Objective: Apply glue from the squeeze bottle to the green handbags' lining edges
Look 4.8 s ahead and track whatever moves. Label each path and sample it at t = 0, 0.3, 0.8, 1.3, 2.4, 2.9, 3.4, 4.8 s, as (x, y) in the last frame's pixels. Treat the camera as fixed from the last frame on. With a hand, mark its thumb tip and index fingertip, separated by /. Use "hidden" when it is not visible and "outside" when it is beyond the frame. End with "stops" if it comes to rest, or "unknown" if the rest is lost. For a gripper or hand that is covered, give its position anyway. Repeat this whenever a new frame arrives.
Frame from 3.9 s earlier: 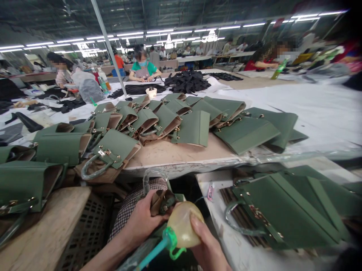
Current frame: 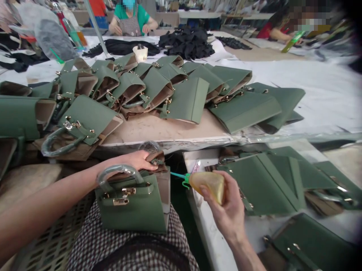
glue squeeze bottle with green nozzle: (206, 185) (202, 180) (202, 191) (200, 202) (202, 192) (190, 186) (189, 191) (184, 200)
green handbag with brown lining: (135, 199) (134, 200) (134, 200) (135, 201) (133, 189) (133, 192) (131, 194) (129, 198)
left hand: (158, 168)/(153, 169) (159, 169)/(153, 169) (159, 169)/(152, 168) (159, 169)/(150, 169) (138, 178)/(139, 172) (134, 189)/(137, 182) (132, 197)/(135, 193) (134, 209)/(141, 192)
right hand: (202, 186)/(214, 174) (198, 181)/(210, 170) (197, 191)/(206, 180) (195, 200)/(202, 189) (202, 191)/(209, 183) (186, 184)/(194, 176) (187, 188)/(194, 181) (183, 194)/(182, 197)

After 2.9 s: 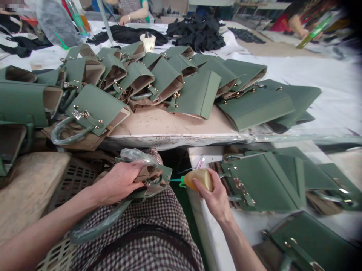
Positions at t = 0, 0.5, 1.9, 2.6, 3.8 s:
glue squeeze bottle with green nozzle: (197, 180) (197, 185) (192, 192) (188, 205) (213, 206)
green handbag with brown lining: (143, 182) (140, 185) (139, 188) (140, 189) (136, 176)
left hand: (144, 180)/(146, 173) (142, 187)/(144, 183) (144, 198)/(150, 183) (144, 196)/(148, 187) (136, 172)/(136, 164)
right hand: (194, 177)/(201, 170) (196, 182)/(201, 176) (192, 186)/(190, 189) (191, 197)/(184, 197) (221, 204)/(202, 196)

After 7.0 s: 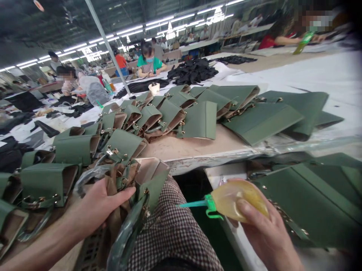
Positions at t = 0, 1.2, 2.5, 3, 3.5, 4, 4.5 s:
glue squeeze bottle with green nozzle: (235, 201) (219, 209) hidden (233, 227) (224, 232) (222, 234) (219, 236)
green handbag with brown lining: (136, 194) (142, 190) (165, 204) (166, 199) stops
left hand: (136, 187)/(131, 190) (132, 192)/(131, 178) (157, 174)/(155, 174) (159, 170)/(156, 169) stops
right hand: (241, 197)/(233, 182) (223, 213)/(220, 185) unknown

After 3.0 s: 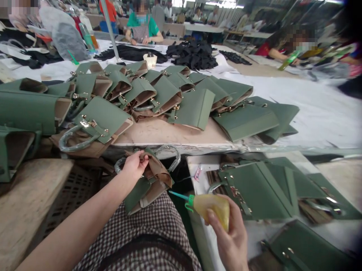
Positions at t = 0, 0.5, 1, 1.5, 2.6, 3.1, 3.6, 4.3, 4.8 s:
glue squeeze bottle with green nozzle: (210, 209) (200, 212) (199, 214) (194, 215) (187, 214) (175, 216) (169, 216) (161, 217) (191, 219)
green handbag with brown lining: (148, 181) (148, 181) (149, 180) (149, 180) (149, 180) (148, 180) (148, 180) (148, 181) (140, 174)
left hand: (144, 152)/(142, 150) (144, 151)/(141, 150) (145, 151)/(142, 150) (145, 151)/(142, 150) (145, 150)/(142, 150) (144, 150)/(142, 150) (144, 150)/(142, 151) (144, 150)/(142, 150) (123, 153)/(119, 154)
right hand: (209, 208)/(219, 198) (194, 213)/(210, 202) (191, 216)/(211, 207) (189, 216)/(206, 206) (184, 215)/(196, 206) (171, 216)/(182, 206) (166, 215)/(175, 205) (158, 217)/(167, 205) (193, 214)/(191, 206)

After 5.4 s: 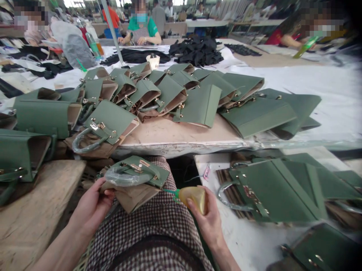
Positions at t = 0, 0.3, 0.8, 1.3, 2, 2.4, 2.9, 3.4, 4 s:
glue squeeze bottle with green nozzle: (192, 198) (185, 196) (188, 194) (187, 194) (186, 194) (178, 201) (170, 210) (171, 212) (187, 199)
left hand: (108, 179)/(108, 175) (107, 179)/(108, 176) (107, 181)/(107, 178) (106, 183)/(106, 180) (106, 185)/(105, 181) (108, 187)/(103, 185) (108, 191)/(102, 188) (109, 192)/(102, 189) (111, 190)/(111, 180)
right hand: (190, 199)/(199, 189) (181, 197)/(190, 186) (185, 193)/(195, 187) (184, 191)/(194, 187) (185, 189)/(189, 189) (178, 195)/(181, 193) (172, 204)/(169, 205) (172, 205)/(169, 208) (185, 195)/(194, 191)

